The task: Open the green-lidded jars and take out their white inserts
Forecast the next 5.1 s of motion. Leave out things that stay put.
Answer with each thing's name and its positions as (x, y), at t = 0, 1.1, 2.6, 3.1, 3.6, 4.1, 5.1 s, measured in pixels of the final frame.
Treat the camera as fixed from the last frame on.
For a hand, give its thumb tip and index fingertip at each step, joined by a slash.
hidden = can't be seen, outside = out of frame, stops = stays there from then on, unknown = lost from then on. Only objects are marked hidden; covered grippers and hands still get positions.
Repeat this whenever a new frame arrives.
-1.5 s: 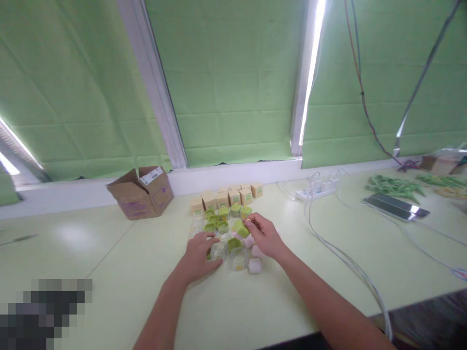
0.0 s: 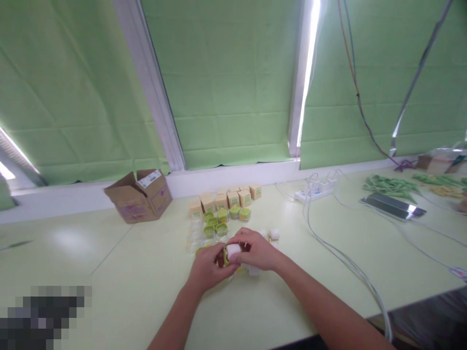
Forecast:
green square jar lid: (226, 257) (227, 250) (234, 246) (234, 247) stops
white cylindrical insert: (233, 252) (234, 250) (281, 222) stops
left hand: (236, 263)/(230, 254) (226, 250)/(235, 244) (231, 255)/(229, 238) (231, 257)/(231, 238) (233, 260)/(233, 241) stops
right hand: (231, 262)/(228, 245) (231, 259)/(230, 248) (275, 222)/(280, 220) (245, 237)/(244, 238) (236, 249)/(237, 249) (236, 250)/(239, 249) (236, 251)/(241, 252)

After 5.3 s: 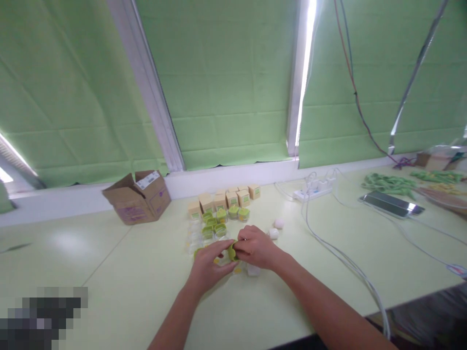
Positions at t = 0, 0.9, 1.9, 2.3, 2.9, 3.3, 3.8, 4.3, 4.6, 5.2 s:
green square jar lid: (233, 252) (232, 252) (228, 249) (221, 250) (221, 265) stops
small yellow lid pin: hidden hidden (250, 225) (259, 237) (259, 241) hidden hidden hidden hidden hidden
left hand: (234, 261)/(234, 242) (232, 261)/(233, 243) (225, 258)/(224, 241) (217, 257)/(219, 243) (214, 271)/(220, 258) (216, 269)/(221, 252) (217, 265)/(221, 248) (217, 252)/(221, 252) stops
right hand: (236, 251)/(241, 252) (240, 252)/(243, 254) (253, 225)/(249, 227) (261, 233)/(261, 234) (258, 231)/(261, 232) (257, 231)/(260, 232) (256, 232)/(258, 232) (243, 224)/(244, 206) (240, 220)/(239, 206) (240, 228)/(240, 214)

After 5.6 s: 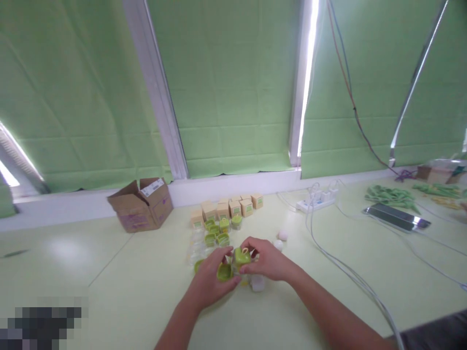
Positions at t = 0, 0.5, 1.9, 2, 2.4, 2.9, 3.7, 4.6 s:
green square jar lid: (225, 271) (225, 271) (225, 271) (225, 271) (230, 263) (228, 264) hidden hidden
green square jar lid: (242, 256) (238, 263) (250, 243) (250, 243) (249, 244) (246, 259) (232, 267) (233, 262)
white cylindrical insert: hidden hidden (246, 251) (246, 251) (245, 252) (243, 268) (239, 265) (241, 263)
clear plastic jar: (239, 265) (234, 269) (223, 280) (223, 281) (219, 278) hidden hidden hidden
left hand: (235, 277)/(231, 250) (237, 277)/(236, 253) (225, 294)/(226, 272) (225, 296)/(226, 273) (220, 289)/(224, 267) (230, 270)/(233, 250) (238, 275)/(238, 253) (233, 267)/(237, 255)
right hand: (242, 272)/(243, 255) (240, 262)/(240, 262) (254, 235)/(253, 240) (254, 236)/(253, 240) (253, 237)/(253, 242) (245, 248)/(246, 253) (244, 254)/(240, 245) (236, 282)/(234, 257)

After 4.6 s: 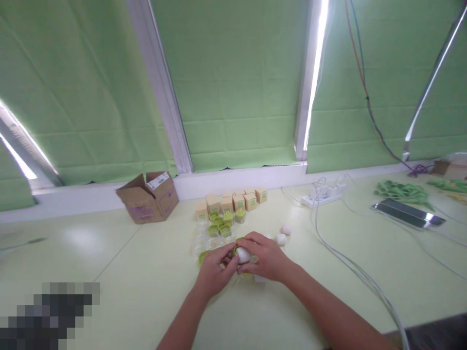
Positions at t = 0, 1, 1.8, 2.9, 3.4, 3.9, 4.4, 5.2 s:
white cylindrical insert: (243, 255) (246, 247) (275, 228) stops
left hand: (236, 258)/(240, 247) (240, 263)/(238, 244) (240, 262)/(237, 245) (239, 264)/(241, 245) (239, 264)/(242, 245) (240, 266)/(241, 245) (241, 267)/(243, 248) (234, 266)/(233, 250)
right hand: (238, 273)/(237, 249) (243, 258)/(241, 240) (272, 229)/(275, 225) (243, 255)/(244, 254) (243, 254)/(245, 253) (243, 254)/(247, 254) (244, 257)/(246, 256) (254, 246)/(253, 245)

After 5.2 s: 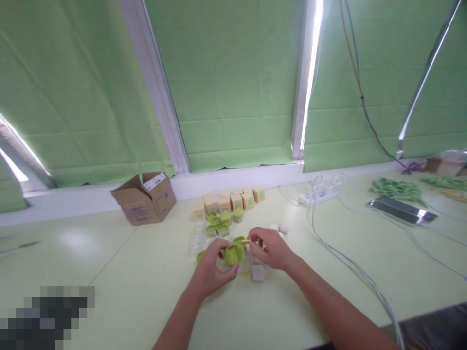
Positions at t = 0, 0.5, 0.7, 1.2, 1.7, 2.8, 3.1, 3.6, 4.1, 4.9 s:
green square jar lid: (232, 255) (231, 265) (238, 277) (227, 270) stops
green square jar lid: (238, 213) (238, 213) (238, 213) (238, 213) (238, 213) (238, 216) (238, 217) (238, 244) (239, 252) (251, 235)
clear plastic jar: (238, 220) (238, 220) (238, 220) (238, 220) (238, 220) (237, 224) (236, 225) (235, 254) (234, 256) (242, 258)
small yellow lid pin: (246, 241) (264, 240) (265, 241) (264, 243) hidden hidden hidden hidden hidden hidden
left hand: (232, 265)/(231, 249) (230, 273)/(232, 264) (238, 287)/(232, 283) (236, 290)/(231, 283) (231, 280)/(228, 273) (229, 264)/(225, 266) (229, 260)/(227, 247) (236, 262)/(235, 241) (236, 265)/(238, 245) (234, 272)/(238, 251)
right hand: (251, 245)/(250, 244) (269, 236)/(268, 237) (269, 238)/(268, 239) (269, 241)/(267, 243) (248, 232)/(251, 227) unknown

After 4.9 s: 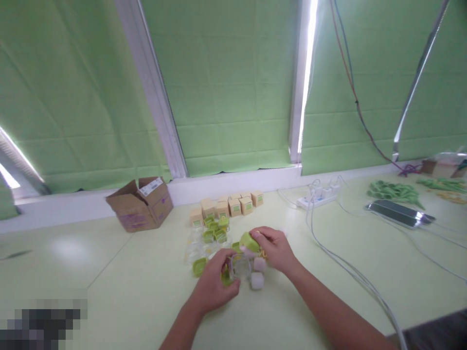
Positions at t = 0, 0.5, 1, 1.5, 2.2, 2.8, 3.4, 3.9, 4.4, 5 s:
green square jar lid: (250, 242) (255, 234) (253, 241) (248, 263) (233, 267) (233, 263) (231, 264) (231, 262) (232, 261) (235, 259)
white cylindrical insert: (247, 252) (252, 242) (249, 249) (243, 273) (243, 263) (243, 260) (239, 266) (238, 266) (244, 254) (285, 238)
clear plastic jar: (240, 266) (241, 291) stops
left hand: (233, 281)/(237, 258) (235, 303)/(239, 280) (235, 294)/(235, 268) (238, 275)/(248, 256) (239, 276)/(238, 256) (236, 272)/(237, 252) (233, 267)/(240, 258) (232, 267)/(240, 253) (237, 270)/(234, 252) (234, 269)/(231, 250)
right hand: (255, 234)/(248, 237) (260, 226)/(254, 230) (255, 231)/(251, 240) (243, 253)/(242, 261) (238, 283)/(231, 254) (237, 274)/(234, 257) (239, 276)/(235, 264) (236, 274)/(234, 262) (242, 263)/(241, 249) (284, 232)/(295, 233)

